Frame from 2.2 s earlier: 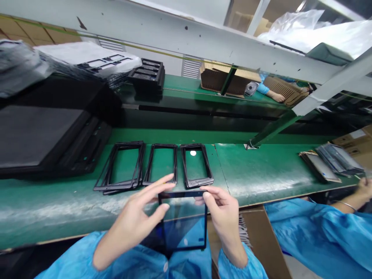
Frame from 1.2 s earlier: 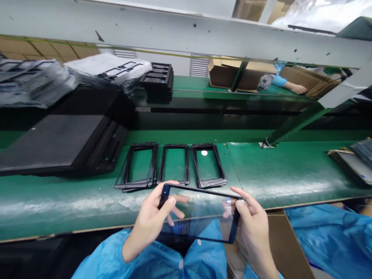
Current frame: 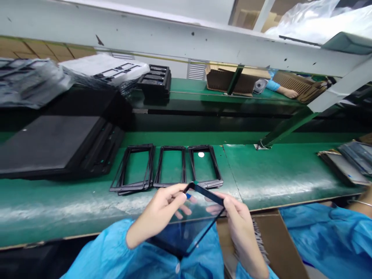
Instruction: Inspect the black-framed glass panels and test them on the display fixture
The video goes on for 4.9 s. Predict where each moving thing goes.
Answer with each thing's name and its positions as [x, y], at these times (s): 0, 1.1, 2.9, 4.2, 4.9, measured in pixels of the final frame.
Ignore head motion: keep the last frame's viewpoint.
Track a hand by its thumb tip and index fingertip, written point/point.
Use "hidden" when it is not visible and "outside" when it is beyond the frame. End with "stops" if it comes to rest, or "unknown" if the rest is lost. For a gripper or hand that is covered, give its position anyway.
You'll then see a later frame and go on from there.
black-framed glass panel: [187, 220] [203, 215] [25, 144] stops
stack of white sheets: hidden hidden hidden [254, 261] [263, 264]
left hand: [190, 193]/[196, 189] [187, 194]/[185, 182] [5, 146]/outside unknown
right hand: [221, 194]/[210, 190] [244, 194]/[231, 187] unknown

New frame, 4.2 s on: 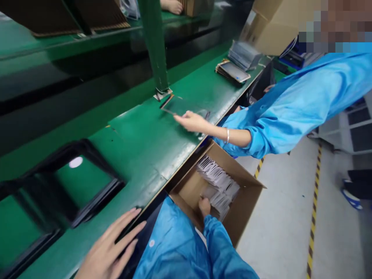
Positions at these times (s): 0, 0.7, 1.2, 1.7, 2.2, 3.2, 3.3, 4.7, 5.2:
stack of white sheets: [210, 198] [219, 190] [224, 185] outside outside hidden hidden hidden hidden

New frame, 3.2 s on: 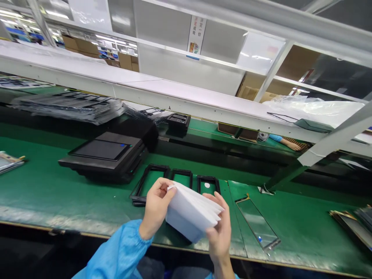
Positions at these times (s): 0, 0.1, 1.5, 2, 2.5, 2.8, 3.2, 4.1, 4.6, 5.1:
stack of white sheets: [192, 211] [191, 210] hidden hidden [65, 179] stops
stack of black plastic frames: hidden hidden hidden hidden [185, 209] [188, 217] [180, 201] [178, 183] [179, 183] [186, 177]

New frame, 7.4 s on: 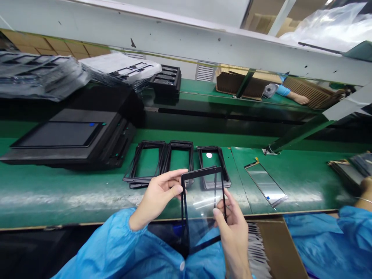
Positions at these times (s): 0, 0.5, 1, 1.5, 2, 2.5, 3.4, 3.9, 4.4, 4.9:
black-framed glass panel: [205, 209] [203, 209] [202, 207] [199, 221] [201, 227] [197, 207] [193, 216] [195, 220] [205, 223] [204, 206]
thin black plastic frame: [201, 208] [201, 208] [202, 207] [199, 221] [201, 227] [197, 207] [193, 216] [194, 220] [204, 223] [204, 207]
left hand: [186, 186]/[187, 171] [186, 184]/[186, 169] [187, 185]/[187, 171] [184, 198]/[188, 184] [193, 213]/[206, 188] [180, 190]/[176, 180] [195, 198]/[201, 195] [191, 192]/[195, 186] [194, 212]/[204, 186] [185, 189]/[182, 180]
right hand: [215, 208]/[224, 190] [213, 207]/[222, 189] [216, 206]/[223, 189] [223, 191]/[218, 188] [206, 196]/[205, 184] [232, 191]/[224, 203] [220, 203]/[216, 197] [225, 192]/[212, 194] [204, 198]/[199, 210] [236, 199]/[230, 192]

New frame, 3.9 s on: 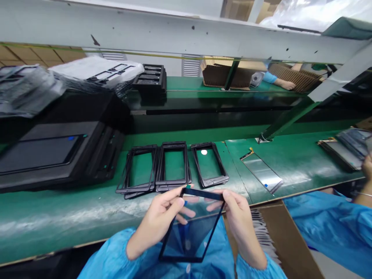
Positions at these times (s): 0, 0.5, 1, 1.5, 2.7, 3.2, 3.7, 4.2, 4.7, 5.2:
black-framed glass panel: [192, 226] [201, 228] [200, 210] [199, 220] [57, 128] [54, 127] stops
thin black plastic frame: [192, 226] [201, 228] [200, 210] [199, 220] [57, 128] [54, 127] stops
black-framed glass panel: [262, 171] [262, 171] [262, 171] [262, 171] [262, 171] [260, 188] [266, 203] [205, 224] [202, 229] [200, 225]
thin black plastic frame: hidden hidden hidden hidden hidden [172, 164] [178, 171] [186, 197] [185, 199] [189, 211]
left hand: [186, 196]/[192, 188] [193, 216]/[200, 187] [181, 193]/[178, 183] [197, 198]/[202, 197] [70, 113]/[72, 112] [166, 144]/[164, 142] [166, 147]/[166, 136] [171, 186]/[174, 172] [168, 188]/[170, 174] [173, 195]/[173, 177]
right hand: [222, 189]/[210, 193] [201, 199]/[198, 212] [234, 195]/[228, 188] [225, 202]/[221, 198] [255, 183]/[252, 177] [251, 203]/[253, 190] [269, 209]/[281, 193] [213, 211]/[218, 189] [212, 216]/[217, 193] [212, 215]/[220, 191]

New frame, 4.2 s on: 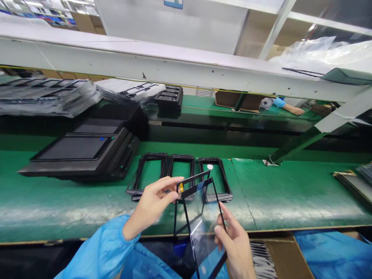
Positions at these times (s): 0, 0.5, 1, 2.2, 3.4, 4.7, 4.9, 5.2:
black-framed glass panel: [206, 231] [202, 236] [200, 232] [190, 219] [201, 229] [194, 221] [194, 222] [198, 228]
thin black plastic frame: [191, 204] [190, 205] [193, 216] [197, 221] [199, 238] [191, 230] [188, 231] [191, 238]
left hand: [178, 191]/[183, 179] [177, 193]/[180, 180] [180, 199]/[182, 183] [180, 197]/[181, 180] [187, 215]/[196, 200] [200, 214]/[208, 208] [203, 214]/[209, 214] [198, 213]/[208, 207]
right hand: [215, 224]/[221, 204] [214, 229]/[220, 208] [213, 227]/[222, 206] [210, 225]/[220, 205] [211, 206]/[208, 206] [220, 218]/[217, 212] [218, 218]/[215, 213] [217, 214]/[210, 198]

